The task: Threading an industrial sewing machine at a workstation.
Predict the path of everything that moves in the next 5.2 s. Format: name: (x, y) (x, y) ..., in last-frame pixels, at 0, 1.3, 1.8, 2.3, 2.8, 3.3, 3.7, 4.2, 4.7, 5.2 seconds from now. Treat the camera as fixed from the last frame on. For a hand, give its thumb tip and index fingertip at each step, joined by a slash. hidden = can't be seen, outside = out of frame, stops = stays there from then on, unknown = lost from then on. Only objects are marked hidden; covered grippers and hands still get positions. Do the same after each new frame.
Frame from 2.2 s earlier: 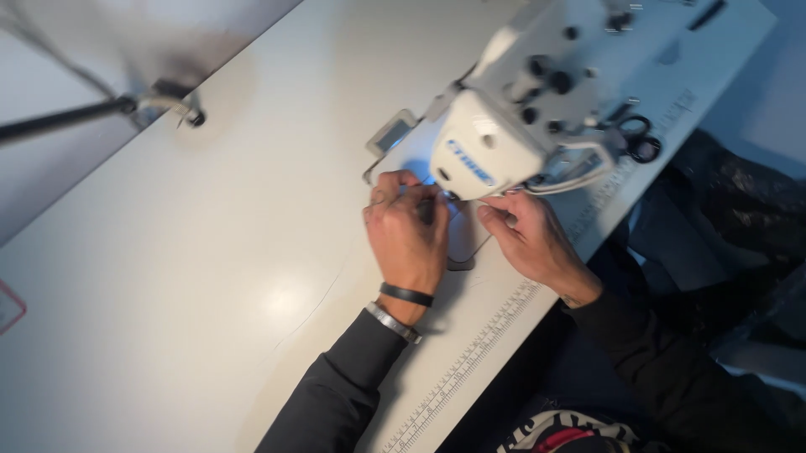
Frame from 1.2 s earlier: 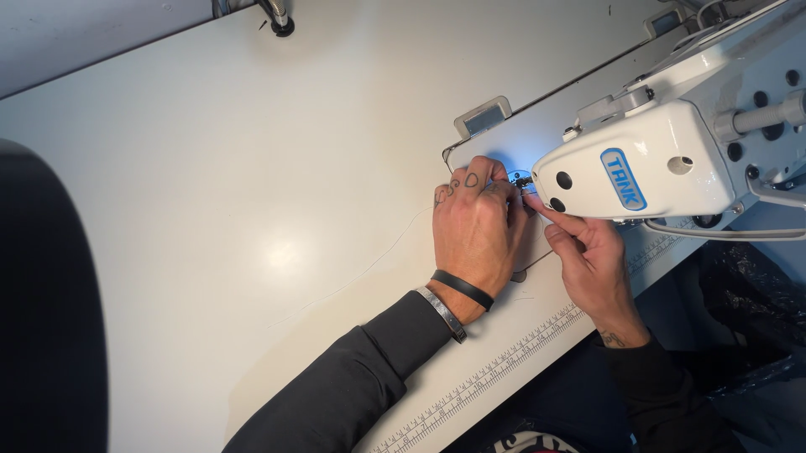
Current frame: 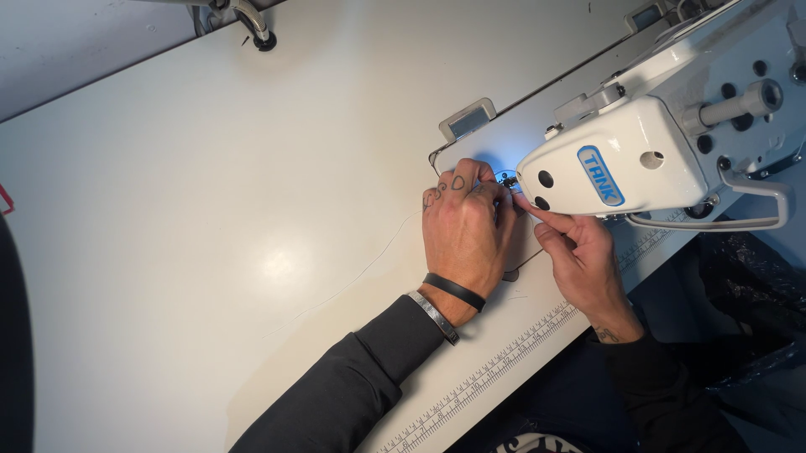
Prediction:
thin white sewing thread: (509, 191) (515, 199) (517, 220) (511, 221) (507, 202) (508, 195) stops
right hand: (537, 226)/(523, 201) (536, 224)/(530, 207) (512, 233)/(522, 227) (513, 240)/(511, 235) (537, 222)/(543, 209) (531, 226)/(524, 197) (533, 227)/(542, 201) (530, 231)/(539, 199) (530, 232)/(539, 199) (530, 232)/(528, 207)

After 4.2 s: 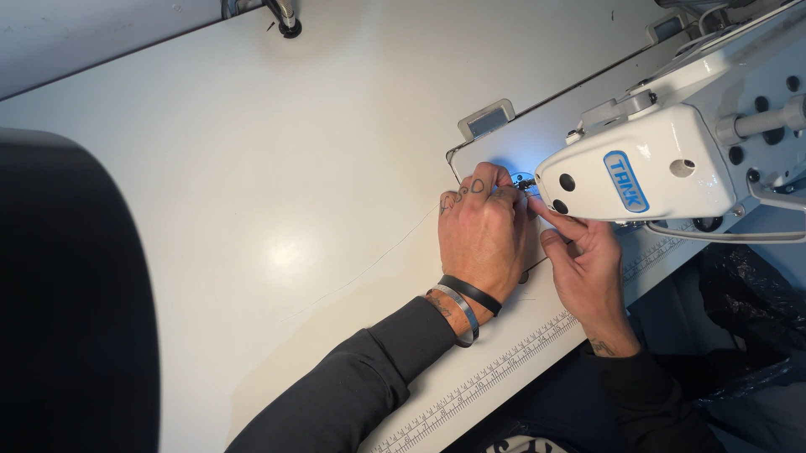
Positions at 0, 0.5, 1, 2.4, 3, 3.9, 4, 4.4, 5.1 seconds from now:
left hand: (520, 213)/(518, 207) (520, 211)/(518, 208) (524, 211)/(521, 204) (524, 201)/(522, 195) (524, 204)/(521, 190) (520, 201)/(514, 192) (516, 201)/(510, 195) (511, 205)/(503, 202) (517, 207)/(509, 196)
right hand: (546, 231)/(558, 199) (546, 232)/(557, 200) (546, 232)/(545, 207) (550, 223)/(549, 210) (559, 223)/(566, 210) (575, 232)/(603, 208) (578, 234)/(607, 209) (579, 204)/(592, 200) (530, 199)/(534, 188)

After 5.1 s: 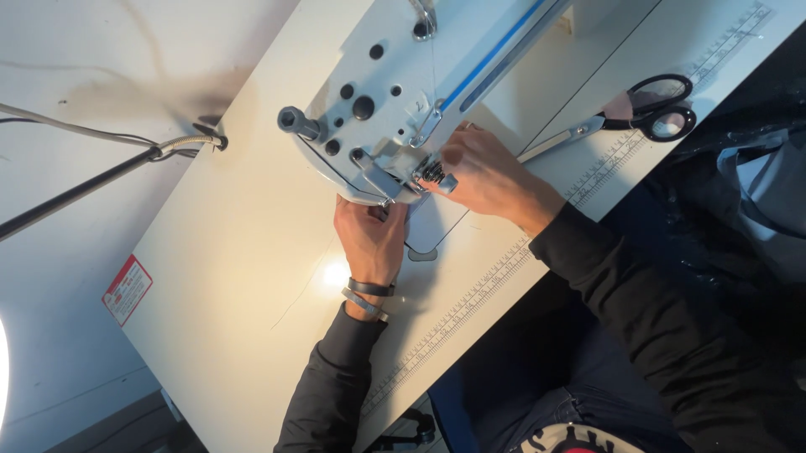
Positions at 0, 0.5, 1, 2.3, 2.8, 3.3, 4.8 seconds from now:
left hand: (400, 198)/(390, 192) (400, 203)/(391, 194) (404, 198)/(389, 195) (354, 294)/(358, 287) unknown
right hand: (420, 183)/(425, 169) (418, 196)/(422, 168) (421, 190)/(433, 174) (516, 285)/(514, 276) unknown

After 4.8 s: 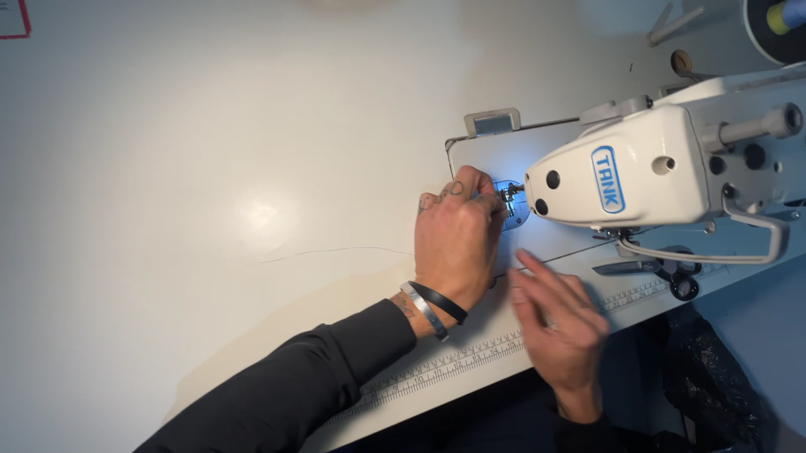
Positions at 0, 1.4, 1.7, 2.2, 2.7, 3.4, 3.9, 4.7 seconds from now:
left hand: (497, 215)/(497, 214) (490, 222)/(482, 223) (489, 222)/(480, 220) (492, 221)/(484, 219) (500, 212)/(504, 207) (502, 213)/(508, 207) (496, 215)/(508, 206) (490, 218)/(489, 216)
right hand: (518, 287)/(519, 265) (522, 246)/(529, 225) (521, 247)/(527, 227) (521, 248)/(529, 223) (537, 243)/(542, 229) (543, 246)/(546, 233) (542, 248)/(557, 225) (551, 255)/(567, 237)

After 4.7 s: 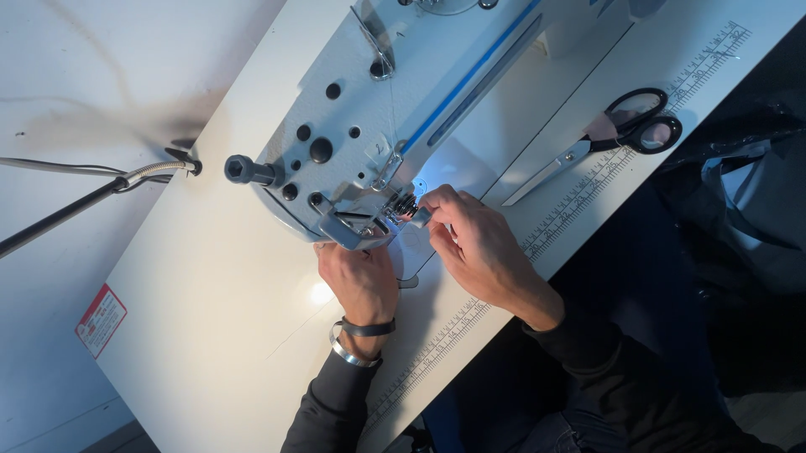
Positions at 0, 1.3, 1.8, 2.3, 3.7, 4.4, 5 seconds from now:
thin white sewing thread: hidden (382, 232) (383, 242) (389, 242) (332, 228) stops
left hand: (378, 232)/(373, 233) (370, 231)/(367, 239) (379, 259)/(376, 246) (388, 253)/(383, 244) (339, 241)/(338, 242) stops
right hand: (433, 229)/(429, 207) (411, 229)/(406, 209) (392, 247)/(383, 232) (396, 247)/(397, 235) (397, 232)/(392, 200) (410, 231)/(403, 209) (406, 234)/(397, 213)

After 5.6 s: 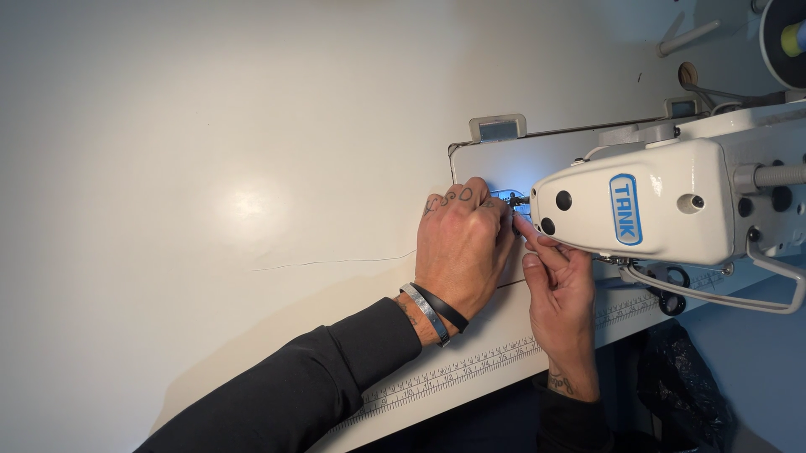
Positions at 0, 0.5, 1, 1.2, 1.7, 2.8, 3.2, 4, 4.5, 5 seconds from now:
thin white sewing thread: (511, 210) (511, 211) (510, 212) (511, 211) (511, 210) (510, 235) (507, 232) (513, 223) stops
left hand: (505, 226)/(495, 227) (505, 226)/(494, 230) (504, 226)/(494, 228) (504, 226)/(495, 227) (506, 227)/(496, 225) (512, 224)/(499, 216) (514, 225)/(506, 210) (510, 221)/(499, 209) (510, 222)/(498, 209) (508, 222)/(494, 214)
right hand: (530, 255)/(541, 238) (528, 255)/(540, 235) (526, 255)/(539, 236) (526, 255)/(539, 236) (533, 252)/(544, 227) (535, 252)/(550, 230) (549, 249)/(565, 232) (513, 218)/(530, 219) stops

